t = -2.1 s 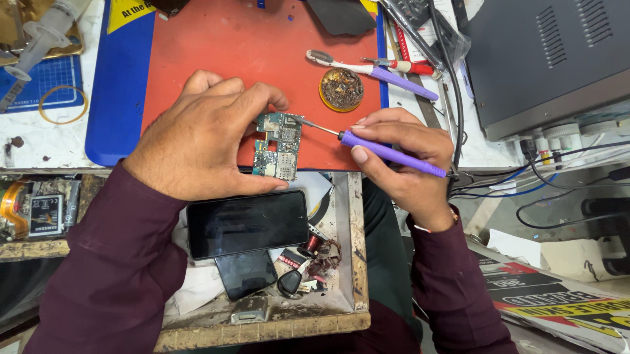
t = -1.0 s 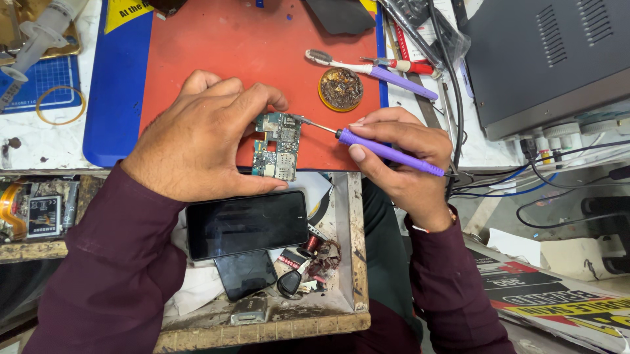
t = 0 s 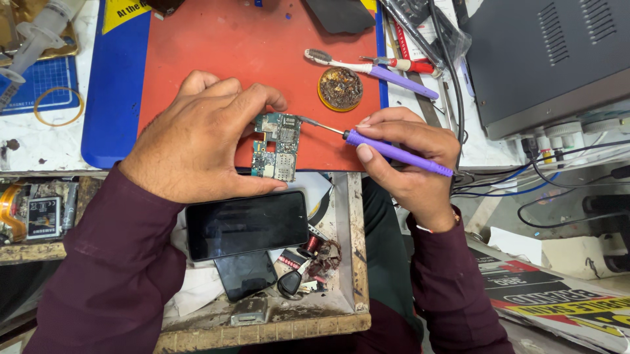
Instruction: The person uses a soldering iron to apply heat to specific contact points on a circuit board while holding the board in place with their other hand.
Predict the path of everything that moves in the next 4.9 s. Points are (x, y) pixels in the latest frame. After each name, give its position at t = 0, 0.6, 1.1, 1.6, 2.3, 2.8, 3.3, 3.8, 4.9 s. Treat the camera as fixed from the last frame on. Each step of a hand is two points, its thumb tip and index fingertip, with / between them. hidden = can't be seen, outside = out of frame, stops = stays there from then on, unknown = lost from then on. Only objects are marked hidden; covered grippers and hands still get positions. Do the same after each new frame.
purple-handled metal-tipped tool: (378, 147) (374, 146) (376, 149) (369, 149) (370, 152) (372, 148) (373, 151) (371, 154) (377, 163)
right hand: (360, 146)/(362, 128) (357, 147)/(358, 128) (357, 148)/(359, 128) (351, 152)/(353, 131) (353, 157)/(354, 134) (353, 150)/(355, 128) (356, 154)/(356, 133) (353, 158)/(353, 136) (362, 166)/(358, 150)

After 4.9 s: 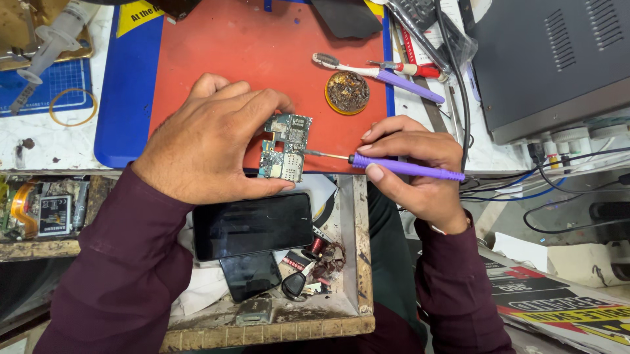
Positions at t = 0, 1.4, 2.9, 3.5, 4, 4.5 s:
purple-handled metal-tipped tool: (386, 165) (381, 167) (380, 169) (380, 167) (398, 149) (397, 151)
left hand: (286, 187)/(289, 112) (288, 190)/(286, 117) (289, 191)/(284, 116) (290, 190)/(284, 117) (298, 211)/(286, 94) (286, 192)/(288, 107)
right hand: (371, 167)/(367, 151) (364, 169)/(362, 150) (362, 171)/(359, 152) (364, 169)/(360, 151) (386, 150)/(384, 134) (386, 153)/(382, 137)

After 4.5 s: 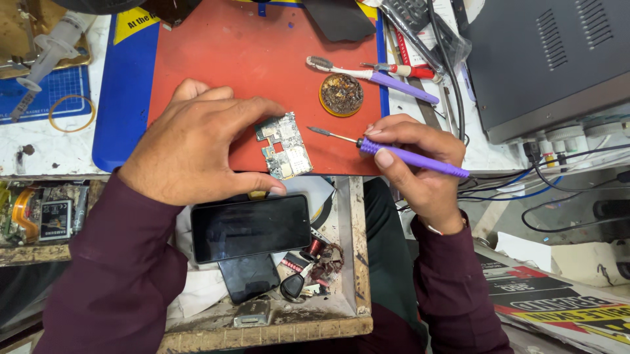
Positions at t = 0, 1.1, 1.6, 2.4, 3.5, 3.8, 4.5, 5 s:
small green circuit board: (283, 147) (278, 159) (279, 148) (284, 141) (288, 146) (288, 148) (285, 141) (285, 141)
purple-handled metal-tipped tool: (390, 151) (384, 162) (375, 165) (380, 138) (383, 144) (376, 146) (370, 144) (368, 146)
left hand: (281, 195)/(281, 110) (280, 202)/(253, 122) (282, 184)/(256, 113) (285, 169)/(249, 118) (281, 173)/(263, 115) (281, 175)/(261, 123) stops
right hand: (379, 154)/(375, 138) (372, 167)/(367, 148) (368, 172)/(357, 148) (374, 149)/(361, 128) (373, 152)/(362, 131) (368, 153)/(357, 134) (364, 152)/(357, 133) (359, 153)/(354, 137)

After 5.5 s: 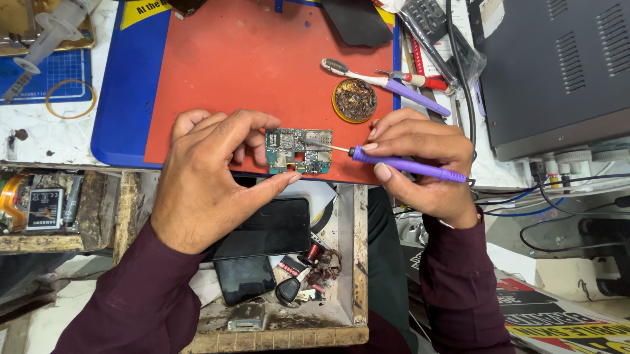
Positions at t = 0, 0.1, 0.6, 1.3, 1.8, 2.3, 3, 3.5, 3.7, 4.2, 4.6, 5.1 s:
purple-handled metal-tipped tool: (384, 160) (383, 160) (386, 159) (387, 159) (387, 160) (386, 160) (387, 159) (396, 158) (395, 171) (363, 189) stops
left hand: (294, 182)/(275, 129) (294, 182)/(276, 130) (293, 181)/(276, 130) (292, 181)/(277, 129) (293, 181)/(278, 128) (293, 180)/(277, 128) (292, 180)/(277, 128) (298, 183)/(266, 139) (305, 191)/(257, 147) stops
right hand: (376, 167)/(372, 150) (374, 167)/(370, 150) (376, 166)/(372, 149) (376, 165)/(372, 150) (375, 166)/(373, 151) (375, 166)/(372, 151) (377, 166)/(373, 148) (389, 163)/(384, 142) (385, 175)/(379, 151) (353, 183)/(352, 167) stops

